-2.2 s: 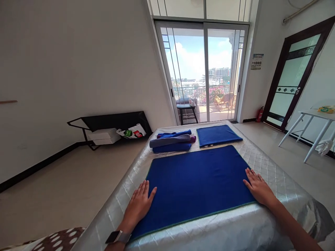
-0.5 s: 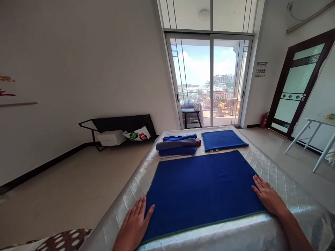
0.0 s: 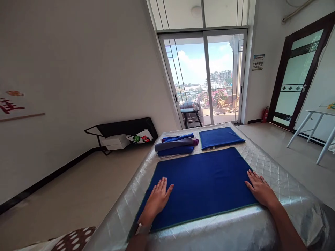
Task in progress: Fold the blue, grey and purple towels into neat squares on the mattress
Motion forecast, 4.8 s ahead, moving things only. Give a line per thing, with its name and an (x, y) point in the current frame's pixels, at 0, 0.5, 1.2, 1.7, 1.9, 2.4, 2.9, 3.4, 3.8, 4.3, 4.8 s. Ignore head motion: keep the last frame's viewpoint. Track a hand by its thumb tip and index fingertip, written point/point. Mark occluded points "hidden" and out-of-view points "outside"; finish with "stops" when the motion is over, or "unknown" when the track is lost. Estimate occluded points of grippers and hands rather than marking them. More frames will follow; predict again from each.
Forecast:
left hand: (171, 187)/(166, 179) (161, 184)/(154, 178) (176, 176)/(166, 172) (214, 171)/(207, 164) (185, 172)/(178, 166) (163, 177)/(158, 171) (160, 179)/(160, 174) (191, 172)/(191, 163) (201, 161)/(198, 156) (166, 167)/(161, 162) (166, 167)/(161, 162)
right hand: (245, 181)/(245, 171) (246, 181)/(246, 171) (245, 180)/(245, 171) (244, 181)/(245, 171) (244, 181)/(244, 171) (246, 178)/(246, 169) (228, 152)/(230, 147) stops

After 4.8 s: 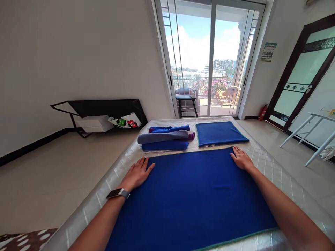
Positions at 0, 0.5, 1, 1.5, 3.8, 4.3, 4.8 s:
blue towel with green trim: (194, 195) (194, 195) (194, 195) (194, 195) (172, 191) (171, 195) (164, 203)
left hand: (151, 166)/(146, 158) (243, 179)/(236, 166) (191, 182)/(187, 170) (142, 182)/(138, 173) unknown
right hand: (231, 153)/(232, 146) (230, 153)/(232, 146) (230, 153)/(232, 147) (230, 153)/(232, 146) (146, 156)/(143, 158) (142, 155)/(139, 157) (151, 133)/(151, 135)

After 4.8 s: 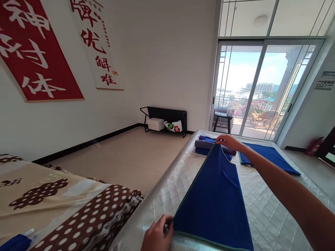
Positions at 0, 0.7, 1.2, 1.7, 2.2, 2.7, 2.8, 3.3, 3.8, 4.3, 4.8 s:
blue towel with green trim: (216, 201) (316, 189) outside (244, 206) (232, 199) (240, 195) (249, 194) hidden (249, 233) (235, 201) (238, 204)
left hand: (170, 220)/(173, 219) (188, 137)/(184, 136) unknown
right hand: (216, 142)/(214, 143) outside outside outside/(212, 249) (248, 167)/(247, 170) (257, 153)/(257, 155) (274, 150)/(271, 152) unknown

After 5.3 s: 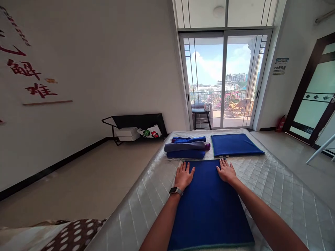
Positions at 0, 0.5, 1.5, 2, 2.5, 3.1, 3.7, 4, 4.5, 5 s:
left hand: (195, 167)/(189, 163) (206, 163)/(202, 159) (196, 167)/(190, 162) (208, 169)/(204, 162) (201, 178)/(199, 170) (186, 180)/(182, 172) (225, 196)/(218, 184) (190, 212)/(183, 195) (194, 212)/(187, 196) (220, 221)/(218, 203)
right hand: (217, 166)/(220, 159) (218, 165)/(220, 159) (219, 167)/(221, 161) (220, 174)/(223, 165) (220, 173)/(222, 166) (223, 186)/(225, 176) (225, 189)/(225, 178) (224, 188)/(225, 177) (227, 213)/(228, 196) (228, 214)/(228, 196)

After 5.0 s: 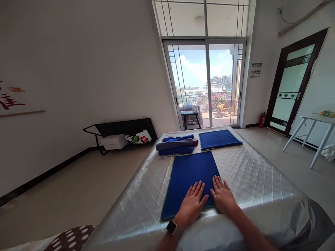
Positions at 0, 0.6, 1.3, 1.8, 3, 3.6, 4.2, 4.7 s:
left hand: (205, 196)/(204, 184) (184, 209)/(187, 202) (194, 215)/(199, 209) (185, 196)/(182, 184) (179, 185)/(171, 178) (179, 186)/(171, 180) (191, 159)/(185, 157) (182, 159)/(176, 156)
right hand: (211, 188)/(212, 178) (221, 207)/(217, 196) (221, 204)/(217, 203) (208, 188)/(211, 177) (208, 188)/(211, 177) (204, 157)/(207, 152) unknown

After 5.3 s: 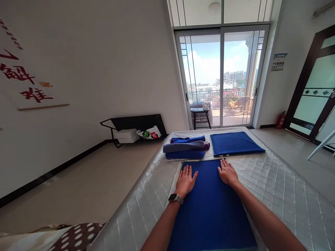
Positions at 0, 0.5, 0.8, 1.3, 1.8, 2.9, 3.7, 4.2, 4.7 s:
left hand: (197, 173)/(191, 167) (191, 175)/(184, 169) (191, 175)/(182, 169) (223, 184)/(217, 175) (187, 191)/(178, 182) (198, 204)/(192, 190) (233, 215)/(229, 197) (185, 225)/(180, 205) (191, 218)/(185, 201)
right hand: (218, 167)/(221, 159) (221, 176)/(222, 167) (222, 183)/(224, 173) (223, 184)/(223, 173) (224, 184)/(225, 174) (227, 204)/(228, 188) (230, 216)/(228, 197) (227, 214)/(229, 196) (222, 180)/(226, 170)

